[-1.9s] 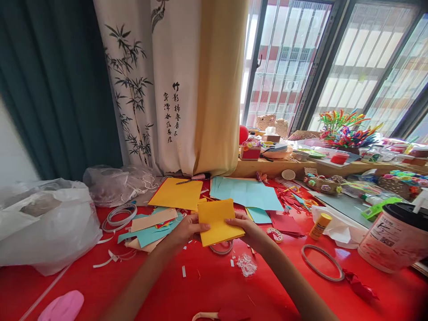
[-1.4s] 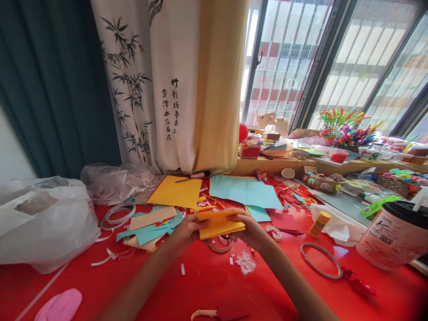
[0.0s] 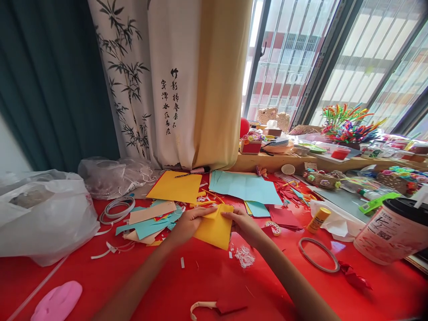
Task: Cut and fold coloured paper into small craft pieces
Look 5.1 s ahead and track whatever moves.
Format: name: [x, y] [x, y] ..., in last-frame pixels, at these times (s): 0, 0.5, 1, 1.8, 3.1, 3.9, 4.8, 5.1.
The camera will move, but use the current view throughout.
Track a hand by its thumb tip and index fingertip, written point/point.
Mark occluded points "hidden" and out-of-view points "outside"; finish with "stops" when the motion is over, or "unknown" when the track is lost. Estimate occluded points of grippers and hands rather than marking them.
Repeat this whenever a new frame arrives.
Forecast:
creased yellow paper sheet: [215, 226] [208, 213] [217, 218] [223, 209] [209, 220] [219, 222] [210, 225] [209, 225]
left hand: [205, 217]/[216, 208] [202, 204]/[205, 199] [205, 216]/[213, 208] [214, 219]/[217, 205] [207, 209]/[202, 214] [211, 218]/[218, 215] [210, 215]/[208, 221] [210, 214]/[207, 222]
right hand: [222, 213]/[218, 214] [221, 215]/[215, 212] [231, 206]/[222, 202] [230, 203]/[225, 195] [209, 230]/[210, 234] [223, 215]/[218, 214] [211, 229]/[212, 231] [210, 229]/[211, 232]

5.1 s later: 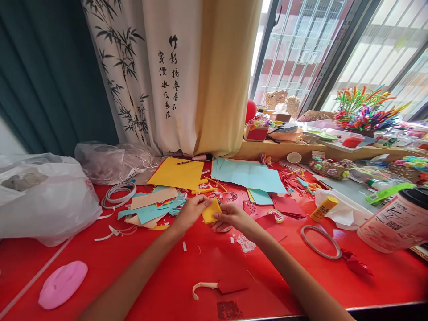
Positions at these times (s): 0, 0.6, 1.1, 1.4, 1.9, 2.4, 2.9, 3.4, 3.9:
creased yellow paper sheet: [211, 211] [215, 206] [218, 213] [222, 214] [215, 254] [219, 211] [214, 202] [218, 198] [205, 188]
left hand: [213, 201]/[210, 208] [216, 206]/[211, 212] [217, 206]/[216, 211] [215, 204]/[220, 198] [203, 196]/[205, 200] [212, 213]/[215, 212] [204, 194]/[204, 196] [206, 197]/[204, 189] [198, 187]/[196, 192]
right hand: [213, 215]/[213, 218] [220, 201]/[215, 204] [221, 200]/[225, 212] [229, 192]/[218, 198] [212, 225]/[209, 204] [228, 196]/[227, 203] [225, 205]/[225, 206] [228, 195]/[228, 201] [226, 195]/[228, 194]

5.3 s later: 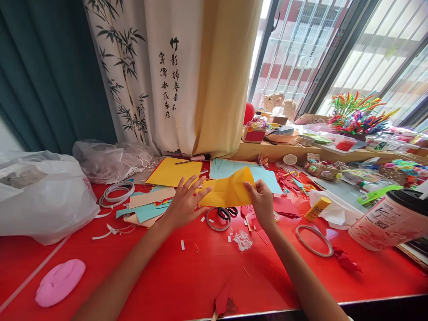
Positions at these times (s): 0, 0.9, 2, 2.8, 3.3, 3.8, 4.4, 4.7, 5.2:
creased yellow paper sheet: [227, 190] [215, 196] [224, 190] [219, 207] [218, 180] [219, 200] [221, 209] [218, 209] [216, 197]
left hand: [206, 207]/[212, 188] [180, 177]/[181, 176] [195, 191]/[194, 186] [189, 194]/[192, 188] [189, 191]/[192, 187] [206, 193]/[207, 186] [205, 199]/[209, 194] [199, 199]/[201, 202] [211, 201]/[210, 191]
right hand: [246, 183]/[255, 192] [255, 176]/[249, 183] [248, 190]/[243, 182] [247, 194]/[245, 193] [256, 175]/[232, 181] [228, 195]/[224, 188] [228, 198]/[221, 194] [232, 190]/[223, 185] [224, 197]/[221, 189]

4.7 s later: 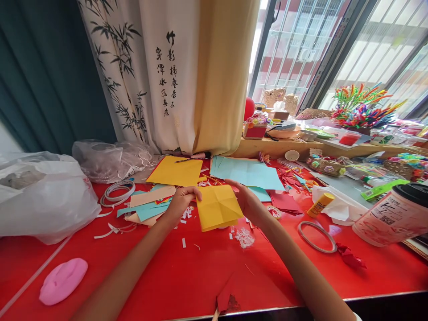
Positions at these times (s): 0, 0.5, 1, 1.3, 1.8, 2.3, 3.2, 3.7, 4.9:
creased yellow paper sheet: [218, 207] [216, 195] [215, 196] [216, 196] [217, 202] [214, 198] [188, 179] [176, 170] [176, 170]
red paper piece with beige stem: [222, 299] [222, 299] [222, 299] [222, 299] [222, 299] [222, 299] [222, 299] [226, 286] [225, 188]
left hand: [199, 197]/[201, 200] [211, 198]/[210, 189] [209, 196]/[208, 186] [207, 192]/[209, 186] [203, 189]/[205, 180] [204, 192]/[205, 184] unknown
right hand: [232, 187]/[223, 183] [224, 195]/[221, 187] [226, 193]/[220, 193] [226, 193]/[220, 193] [227, 193]/[220, 191] [229, 186]/[217, 187] [215, 236]/[204, 218] [220, 290]/[209, 283] [226, 190]/[218, 187]

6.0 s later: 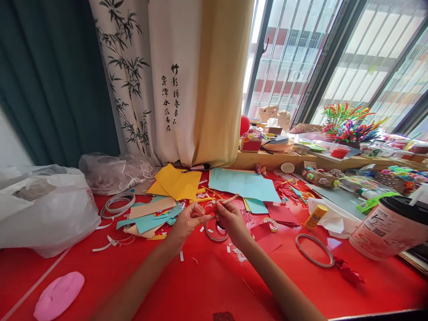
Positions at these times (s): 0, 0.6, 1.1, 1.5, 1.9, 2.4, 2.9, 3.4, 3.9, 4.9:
red paper piece with beige stem: [215, 207] [214, 228] [213, 220] [237, 215] [232, 215] [244, 210] [216, 215] [214, 215] [210, 216] [208, 216]
thin white tape roll: [217, 230] [217, 230] [217, 230] [217, 230] [216, 224] [209, 219] [211, 218] [211, 218] hidden hidden
black-handled scissors: [221, 225] [221, 225] [221, 225] [221, 225] [219, 222] [213, 224] [212, 226] [212, 227] hidden hidden
left hand: [210, 213]/[201, 216] [203, 207]/[205, 206] [209, 216]/[214, 215] [209, 231]/[212, 230] [209, 225]/[211, 229] [205, 211]/[206, 214] [205, 212]/[209, 212] [208, 217]/[213, 211] [208, 215]/[207, 216] [205, 214]/[206, 218]
right hand: [219, 202]/[217, 205] [209, 218]/[208, 230] [210, 215]/[205, 215] [235, 201]/[231, 204] [235, 202]/[234, 203] [244, 190]/[239, 198] [212, 216]/[223, 226] [212, 214]/[220, 223] [211, 216]/[217, 229] [209, 217]/[215, 230]

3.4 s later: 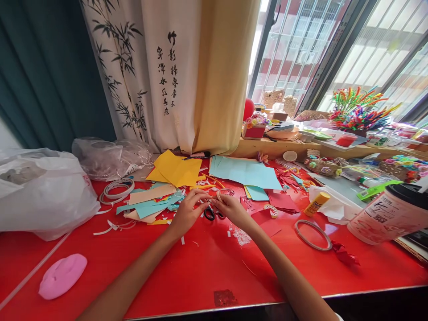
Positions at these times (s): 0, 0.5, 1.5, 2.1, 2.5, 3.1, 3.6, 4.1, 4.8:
red paper piece with beige stem: [215, 201] [211, 202] [209, 202] [211, 205] [214, 203] [220, 212] [217, 207] [223, 192] [212, 200]
thin white tape roll: [211, 204] hidden hidden [210, 212] [213, 211] [213, 212] [213, 213] [214, 196] [211, 211]
black-handled scissors: [213, 212] hidden hidden [210, 218] [216, 217] [215, 217] [215, 218] [210, 202] hidden
left hand: [209, 203]/[214, 197] [209, 201]/[208, 202] [206, 200]/[206, 204] [198, 206]/[204, 208] [201, 203]/[205, 205] [209, 197]/[210, 196] [206, 199]/[208, 205] [201, 188]/[203, 188] [208, 197]/[209, 194]
right hand: [213, 200]/[221, 209] [212, 202]/[218, 215] [210, 203]/[215, 216] [207, 206]/[212, 218] [208, 203]/[215, 215] [215, 198]/[221, 213] [211, 202]/[221, 216] [219, 191]/[225, 200] [217, 201]/[212, 209]

